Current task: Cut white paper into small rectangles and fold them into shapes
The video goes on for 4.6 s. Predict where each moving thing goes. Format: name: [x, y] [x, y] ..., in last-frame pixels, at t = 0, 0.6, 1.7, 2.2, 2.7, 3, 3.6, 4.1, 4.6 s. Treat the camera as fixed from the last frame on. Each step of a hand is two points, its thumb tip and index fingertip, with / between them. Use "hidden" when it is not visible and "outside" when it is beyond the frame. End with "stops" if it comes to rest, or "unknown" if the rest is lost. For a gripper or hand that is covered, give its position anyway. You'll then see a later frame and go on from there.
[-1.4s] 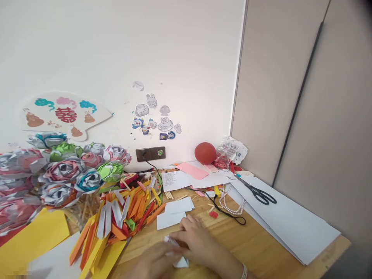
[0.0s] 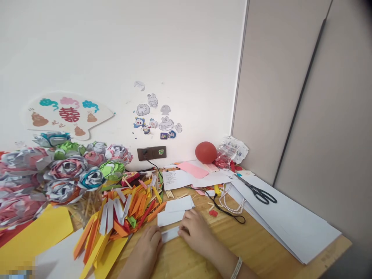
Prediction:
right hand: [179, 232]/[180, 233] [181, 229]/[180, 230] [182, 232]/[185, 240] [182, 235]/[183, 239] [183, 235]/[183, 238] [182, 233]/[182, 235] [181, 230]/[183, 231] [183, 227]/[183, 229] [176, 242]/[174, 243]

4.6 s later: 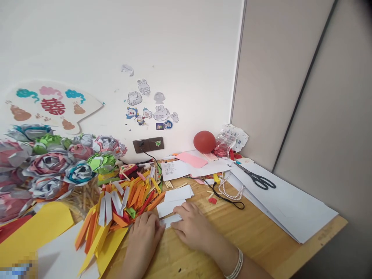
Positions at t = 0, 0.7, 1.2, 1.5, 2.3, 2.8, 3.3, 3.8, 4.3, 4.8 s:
small folded white paper: [170, 221] [171, 223] [169, 224] [169, 225] [172, 228] [172, 228] [167, 228] [169, 229] [173, 224] [172, 226]
left hand: [161, 222]/[158, 229] [163, 227]/[165, 226] [159, 230]/[161, 229] [168, 228]/[169, 231] [168, 223]/[166, 237] [171, 229]/[173, 232] [173, 224]/[176, 228] [175, 229]/[177, 235] [172, 232]/[174, 229] [171, 230]/[169, 238]
right hand: [175, 230]/[173, 230] [177, 227]/[178, 226] [174, 229]/[172, 221] [175, 224]/[173, 225] [170, 237]/[169, 228] [172, 232]/[170, 225] [168, 234]/[170, 231] [168, 233]/[170, 232] [175, 230]/[174, 222] [175, 233]/[174, 225]

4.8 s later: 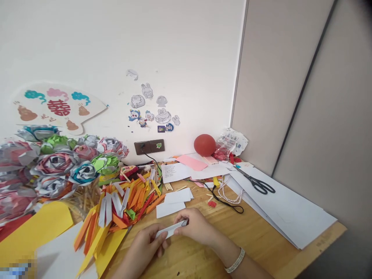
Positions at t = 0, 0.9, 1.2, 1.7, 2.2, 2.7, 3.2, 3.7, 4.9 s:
small folded white paper: [171, 229] [167, 227] [169, 228] [168, 226] [170, 225] [167, 226] [162, 220] [164, 225] [170, 222]
left hand: [171, 232]/[169, 241] [165, 225]/[167, 226] [167, 227]/[170, 226] [162, 225]/[167, 226] [164, 226]/[166, 216] [157, 226]/[162, 209] [151, 219]/[158, 213] [156, 221]/[161, 215] [162, 229]/[166, 225]
right hand: [174, 236]/[173, 228] [176, 228]/[167, 223] [174, 228]/[169, 226] [173, 221]/[168, 223] [172, 225]/[170, 221] [176, 219]/[181, 231] [185, 204]/[178, 207] [174, 218]/[174, 234] [176, 223]/[173, 221]

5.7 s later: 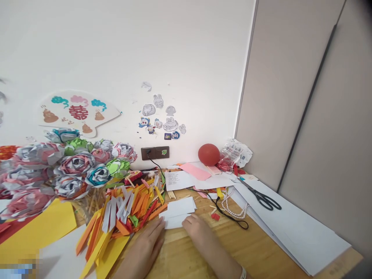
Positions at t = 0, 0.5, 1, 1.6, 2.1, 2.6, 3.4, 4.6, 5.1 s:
small folded white paper: [174, 222] [173, 228] [172, 239] [173, 240] [174, 239] [174, 239] [177, 239] [175, 250] [170, 249]
right hand: [185, 226]/[184, 230] [188, 229]/[185, 235] [180, 241]/[179, 240] [181, 236]/[180, 237] [178, 240]/[180, 237] [178, 239]/[180, 236] [194, 241]/[192, 233] [177, 248]/[178, 247] [181, 245]/[171, 252]

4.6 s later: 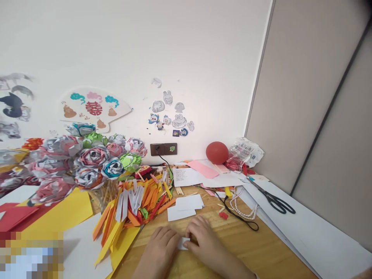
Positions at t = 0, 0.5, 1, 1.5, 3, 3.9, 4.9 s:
small folded white paper: [183, 243] [178, 243] [176, 243] [179, 239] [181, 232] stops
left hand: [177, 241]/[182, 243] [172, 245]/[180, 256] [171, 265]/[173, 267] [175, 249]/[176, 255] [180, 238]/[175, 245] [176, 241]/[173, 245] [176, 237]/[170, 242]
right hand: [184, 242]/[185, 241] [188, 240]/[179, 245] [186, 252]/[182, 256] [183, 251]/[184, 252] [183, 240]/[184, 241] [184, 242]/[187, 231] [183, 240]/[186, 232]

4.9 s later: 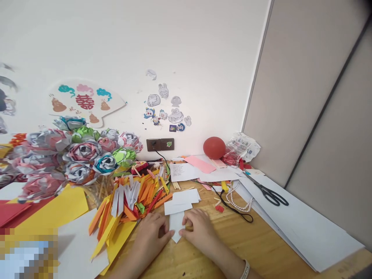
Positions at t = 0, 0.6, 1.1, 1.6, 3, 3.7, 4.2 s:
small folded white paper: [176, 226] [176, 224] [176, 223] [176, 222] [178, 229] [177, 237] [177, 233]
left hand: [172, 231]/[167, 235] [174, 233]/[169, 234] [172, 230]/[167, 234] [172, 226]/[166, 234] [172, 248]/[180, 239] [175, 255]/[173, 256] [175, 243]/[172, 248]
right hand: [180, 233]/[183, 226] [178, 233]/[181, 223] [173, 242]/[178, 224] [174, 240]/[179, 221] [179, 241]/[180, 242] [181, 256]/[178, 248] [179, 243]/[182, 243]

